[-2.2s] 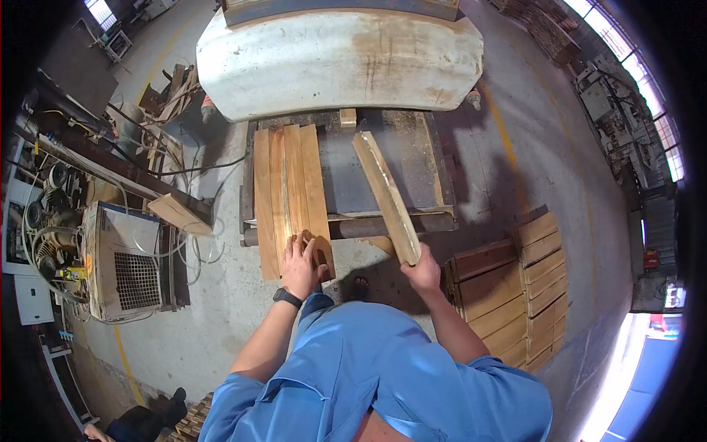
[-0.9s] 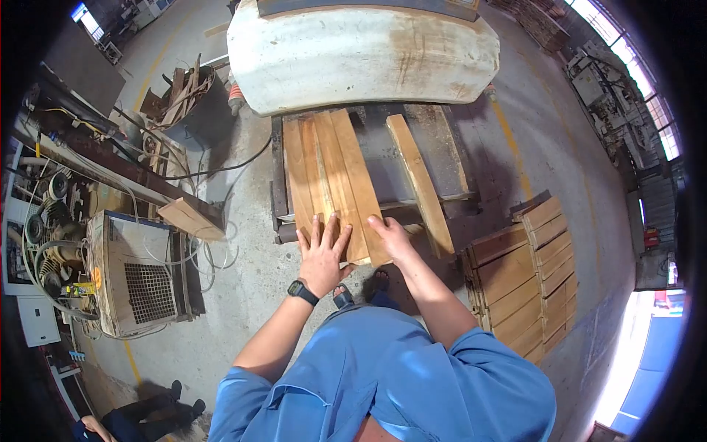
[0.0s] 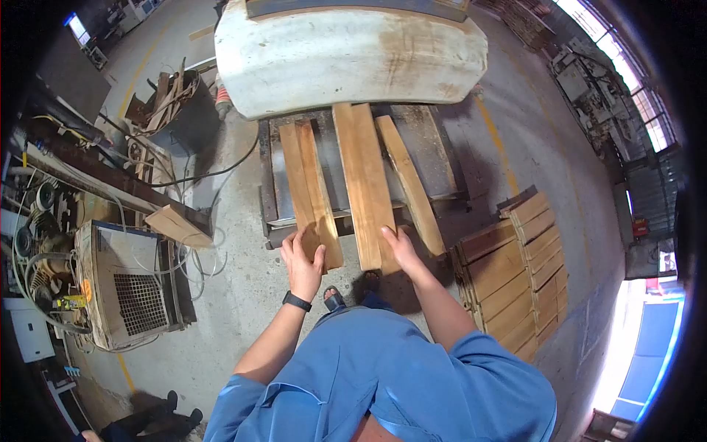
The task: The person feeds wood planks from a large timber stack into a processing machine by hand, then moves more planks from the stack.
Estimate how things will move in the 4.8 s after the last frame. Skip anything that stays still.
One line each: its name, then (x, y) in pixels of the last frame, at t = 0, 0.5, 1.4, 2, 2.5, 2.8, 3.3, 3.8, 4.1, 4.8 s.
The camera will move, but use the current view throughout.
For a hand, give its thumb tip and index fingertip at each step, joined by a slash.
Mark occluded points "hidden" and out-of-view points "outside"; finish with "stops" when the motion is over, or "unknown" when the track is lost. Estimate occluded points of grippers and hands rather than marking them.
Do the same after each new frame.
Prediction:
light brown wooden plank: (411, 182) (411, 182) (411, 182) (412, 181) (425, 170) (424, 148) (421, 110) stops
light brown wooden plank: (378, 186) (384, 190) (379, 186) (378, 187) (378, 187) (378, 187) (378, 187) (398, 182) (409, 186) (390, 185)
left hand: (321, 249)/(303, 229) (357, 247)/(343, 230) (354, 218)/(378, 214) (331, 220)/(355, 218) (344, 230)/(347, 229) (346, 222)/(343, 223) (352, 223)/(344, 220) (362, 227)/(351, 221) (359, 227)/(360, 226) (342, 220)/(361, 215)
right hand: (382, 227)/(384, 227) (394, 218)/(385, 224) (391, 224)/(394, 222) (428, 225)/(431, 225) (426, 243)/(432, 220) (429, 221)/(424, 197) (407, 181)/(417, 165) (421, 220)/(398, 229) (433, 222)/(409, 231) (410, 229)/(411, 222)

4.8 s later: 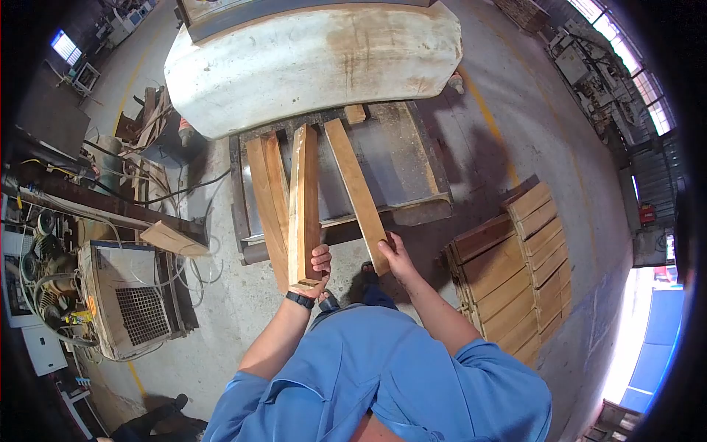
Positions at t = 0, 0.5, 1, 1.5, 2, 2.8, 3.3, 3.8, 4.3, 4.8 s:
light brown wooden plank: (357, 196) (350, 180) (347, 166) (331, 135) (325, 126) (312, 130) (312, 130) hidden hidden hidden
pale grained wooden plank: (305, 207) (332, 186) (330, 181) (319, 146) (319, 137) (317, 129) stops
reddish streaked wooden plank: (281, 199) (281, 199) (281, 199) (281, 199) (281, 199) (291, 208) (292, 218) (314, 241) (374, 216) (377, 185)
brown wooden plank: (265, 214) (265, 214) (265, 214) (266, 206) (273, 214) (273, 213) (265, 234) (238, 243) (259, 227) (274, 207)
left hand: (299, 241)/(318, 235) (341, 226)/(327, 216) (335, 237)/(325, 227) (287, 250)/(281, 240) (273, 266)/(264, 263) (289, 270)/(286, 273) (255, 270)/(286, 269) (227, 281)/(254, 270) (246, 267)/(274, 263) (284, 253)/(280, 249)
right hand: (379, 242)/(384, 232) (364, 249)/(372, 225) (359, 254)/(354, 232) (335, 180)/(331, 159) (327, 162)/(328, 143) (301, 270)/(320, 259) (305, 261)/(305, 259) (351, 298)/(347, 278) (387, 288)/(402, 262) (399, 267)/(393, 232)

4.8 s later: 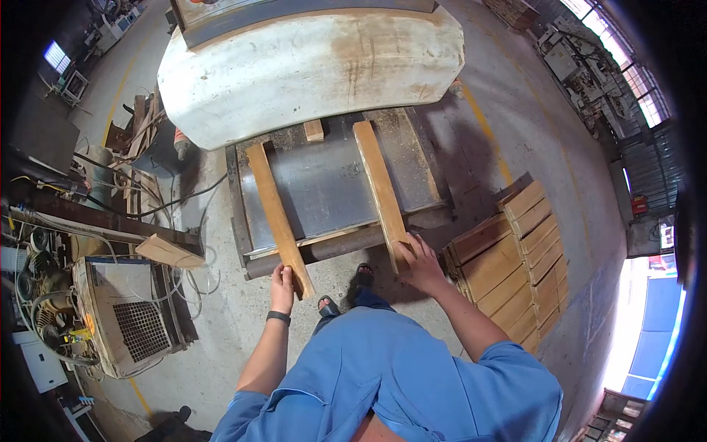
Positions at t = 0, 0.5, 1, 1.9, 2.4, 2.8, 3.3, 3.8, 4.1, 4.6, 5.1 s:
reddish streaked wooden plank: (382, 196) (380, 174) (367, 136) (360, 121) hidden hidden hidden hidden hidden hidden hidden
brown wooden plank: (276, 220) (277, 202) (276, 161) (265, 140) (273, 138) hidden hidden hidden hidden hidden hidden
left hand: (290, 267)/(284, 263) (302, 284)/(299, 254) (285, 218)/(286, 182) (274, 176)/(271, 153) (330, 183)/(333, 165) (397, 240)/(408, 228) (422, 389)/(431, 387) outside unknown
right hand: (406, 276)/(400, 242) (411, 247)/(402, 222) (383, 163)/(375, 141) (372, 140)/(376, 127) (403, 241)/(408, 225) (400, 302)/(405, 295) (378, 421)/(386, 420) outside unknown

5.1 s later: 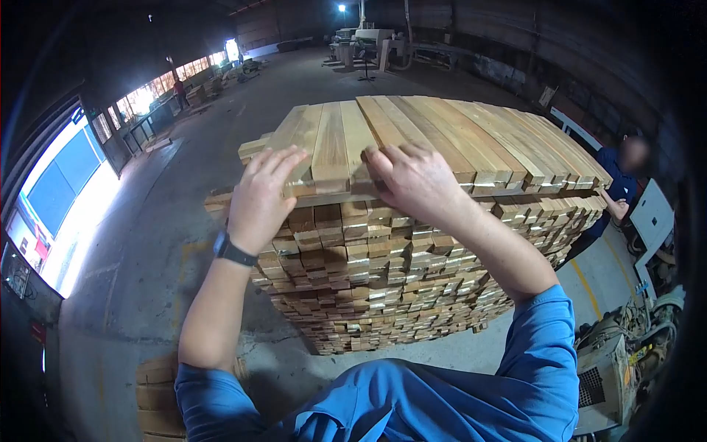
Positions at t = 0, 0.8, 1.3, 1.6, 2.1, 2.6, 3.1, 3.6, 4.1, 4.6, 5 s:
knotty wooden plank: (283, 141) (271, 172) (264, 238) (236, 332) outside hidden hidden hidden hidden hidden hidden
tan wooden plank: (306, 141) (306, 171) (300, 231) (267, 310) outside hidden hidden hidden hidden outside outside
tan striped wooden plank: (330, 143) (331, 168) (330, 232) (303, 302) outside hidden hidden hidden hidden hidden hidden
pale yellow wooden plank: (358, 140) (361, 164) (366, 222) (333, 275) outside hidden hidden hidden hidden outside outside
left hand: (284, 195)/(304, 152) (258, 191)/(275, 190) (263, 315)/(282, 292) (278, 415)/(279, 376) outside unknown
right hand: (380, 183)/(376, 155) (378, 191)/(361, 194) (398, 323)/(370, 289) (407, 365)/(363, 328) outside outside unknown

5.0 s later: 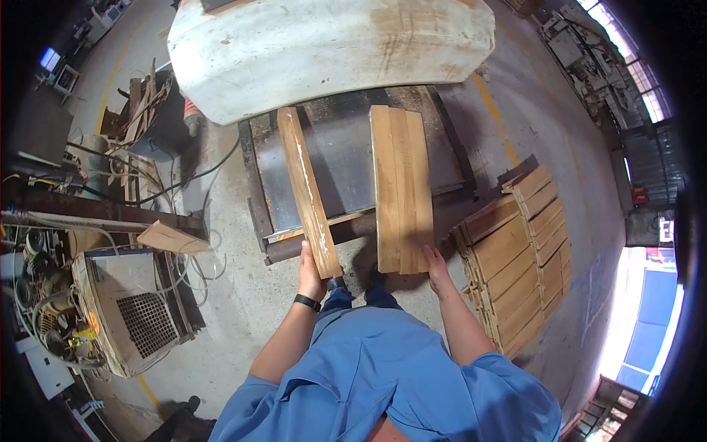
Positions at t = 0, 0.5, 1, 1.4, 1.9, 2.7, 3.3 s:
knotty wooden plank: (307, 193) (313, 170) (317, 124) (325, 116) (325, 116) (325, 116) hidden
tan wooden plank: (386, 188) (384, 187) (383, 187) (389, 184) (367, 183) (352, 187) (361, 186)
tan striped wooden plank: (403, 189) (406, 187) (412, 184) (424, 183) (404, 189) (403, 205) (403, 205)
pale yellow wooden plank: (421, 191) (420, 191) (419, 190) (425, 189) (408, 187) (414, 181) (401, 165)
left hand: (301, 241)/(325, 245) (329, 242)/(306, 238) (321, 140)/(301, 145) (396, 222)/(375, 216) (390, 245)/(368, 241) (371, 238)/(361, 240) (381, 242)/(371, 239)
right hand: (426, 247)/(422, 246) (425, 247)/(421, 247) (423, 238)/(419, 239) (429, 236)/(427, 234) (413, 244)/(427, 238) (415, 225)/(420, 227) (409, 222)/(420, 203)

